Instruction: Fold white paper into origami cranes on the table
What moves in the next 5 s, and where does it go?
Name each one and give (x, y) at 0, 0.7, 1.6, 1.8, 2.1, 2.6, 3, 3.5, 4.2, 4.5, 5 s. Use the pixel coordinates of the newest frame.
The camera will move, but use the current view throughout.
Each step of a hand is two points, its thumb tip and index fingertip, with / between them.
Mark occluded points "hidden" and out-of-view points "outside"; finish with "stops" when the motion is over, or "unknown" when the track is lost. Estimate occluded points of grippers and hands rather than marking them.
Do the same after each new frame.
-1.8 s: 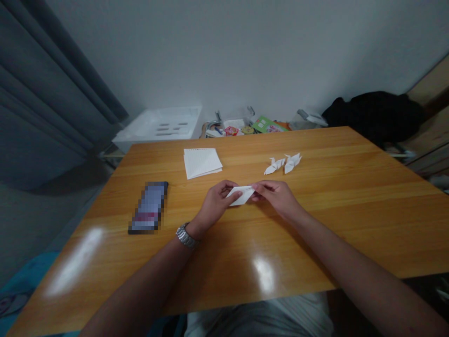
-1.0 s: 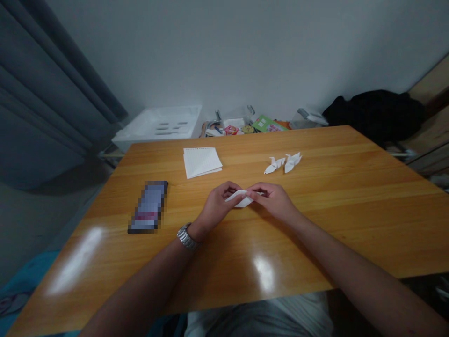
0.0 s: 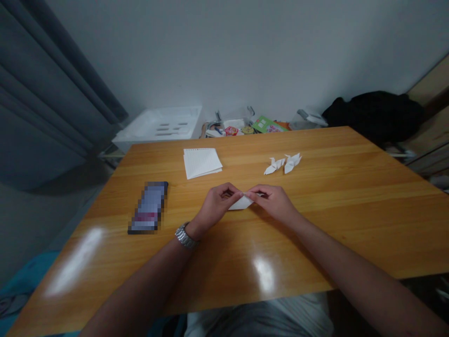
left hand: (243, 194)/(240, 197) (240, 193)/(238, 196) (241, 193)/(239, 196) (242, 194)/(239, 197) (243, 194)/(240, 197) (244, 195)/(241, 198) (239, 191)/(238, 192) (243, 198)/(242, 200) (237, 187)/(235, 186) (239, 188)/(237, 189) (240, 189)/(239, 190)
right hand: (248, 194)/(246, 198) (250, 193)/(250, 204) (253, 185)/(253, 195) (253, 187)/(251, 194) (250, 191)/(250, 197) (248, 194)/(248, 197) (252, 188)/(252, 191) (247, 197)/(246, 198) (248, 194)/(248, 196) (245, 198)/(244, 200) (245, 199)/(245, 202)

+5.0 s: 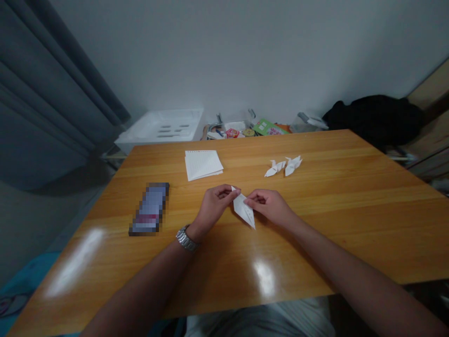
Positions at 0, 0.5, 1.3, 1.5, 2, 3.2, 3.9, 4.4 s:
partly folded white origami paper: (243, 207) (242, 208) (244, 211) (244, 212) (242, 207) (244, 196) (245, 198) (245, 200)
left hand: (241, 191)/(240, 193) (236, 188)/(240, 192) (244, 194)/(241, 198) (244, 194)/(241, 198) (240, 191)/(237, 194) (237, 201)/(239, 201) (241, 205)/(244, 205) (242, 210)/(245, 194)
right hand: (245, 201)/(246, 204) (244, 203)/(245, 205) (245, 201)/(246, 205) (244, 202)/(245, 205) (245, 201)/(244, 202) (255, 196)/(251, 198) (251, 202)/(250, 201) (252, 203)/(244, 197)

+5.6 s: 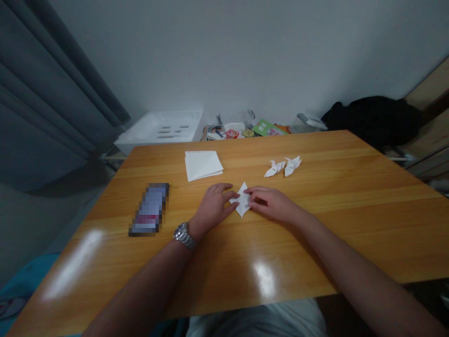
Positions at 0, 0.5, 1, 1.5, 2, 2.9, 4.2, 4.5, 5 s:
left hand: (238, 203)/(239, 197) (239, 205)/(238, 198) (241, 206)/(244, 204) (241, 206)/(245, 205) (241, 206)/(245, 205) (240, 205)/(244, 202) (240, 200)/(239, 201) (239, 197)/(238, 200) (236, 195)/(238, 190)
right hand: (250, 206)/(252, 208) (250, 205)/(246, 206) (250, 210)/(246, 207) (249, 211)/(246, 211) (249, 209)/(246, 212) (250, 205)/(248, 207) (248, 199)/(247, 200) (248, 197)/(249, 199) (248, 196)/(248, 194)

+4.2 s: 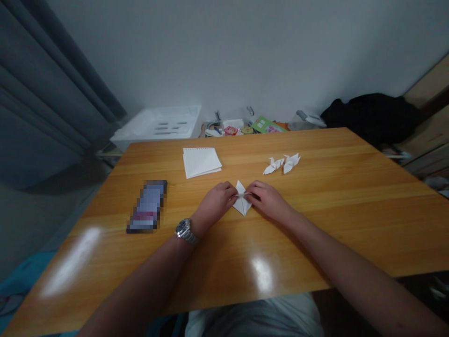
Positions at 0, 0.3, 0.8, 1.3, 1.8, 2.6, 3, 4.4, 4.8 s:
left hand: (238, 197)/(238, 199) (238, 195)/(236, 198) (234, 192)/(236, 188) (236, 188)/(235, 186) (235, 186)/(238, 181) (233, 194)/(231, 189) (240, 189)/(241, 191) (239, 197)/(238, 193) (238, 196)/(238, 192)
right hand: (247, 196)/(245, 198) (246, 194)/(247, 197) (246, 194)/(246, 191) (245, 194)/(245, 188) (244, 195)/(247, 190) (247, 196)/(246, 194) (245, 190)/(244, 188) stops

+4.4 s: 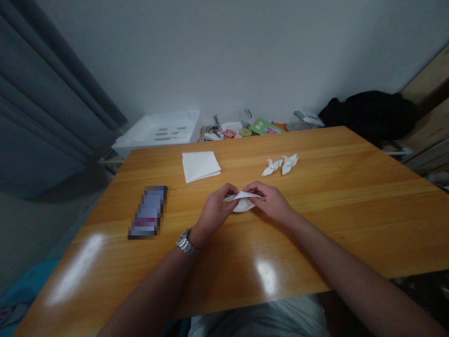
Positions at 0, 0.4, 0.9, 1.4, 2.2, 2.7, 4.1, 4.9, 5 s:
partly folded white origami paper: (243, 201) (242, 200) (243, 201) (238, 202) (239, 210) (239, 207) (239, 203) stops
left hand: (238, 200)/(238, 196) (238, 199)/(238, 195) (241, 197)/(238, 194) (237, 199)/(241, 197) (241, 210)/(245, 210) (237, 208)/(240, 194) (242, 216)/(240, 206) (237, 205)/(237, 206) (237, 205)/(237, 206)
right hand: (249, 199)/(244, 194) (249, 200)/(244, 193) (245, 197)/(243, 193) (247, 195)/(242, 191) (246, 206)/(240, 202) (247, 205)/(240, 201) (252, 208)/(248, 208) (248, 210)/(245, 205) (247, 207)/(244, 205)

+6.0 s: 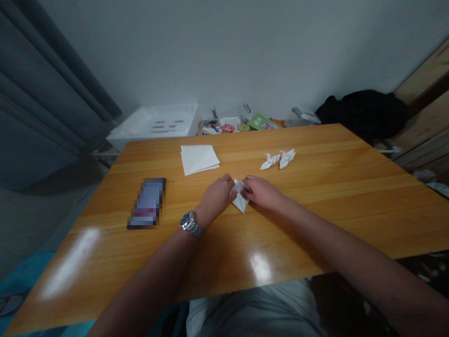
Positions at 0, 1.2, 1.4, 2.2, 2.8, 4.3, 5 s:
left hand: (235, 192)/(233, 193) (235, 183)/(236, 176) (235, 186)/(234, 181) (233, 192)/(233, 185) (238, 189)/(239, 189) (236, 191)/(238, 187) (244, 191)/(242, 186)
right hand: (244, 192)/(245, 193) (241, 194)/(244, 189) (241, 195)/(244, 190) (246, 195)/(241, 188) (241, 191)/(241, 187) (243, 184)/(243, 183) (245, 185)/(245, 185)

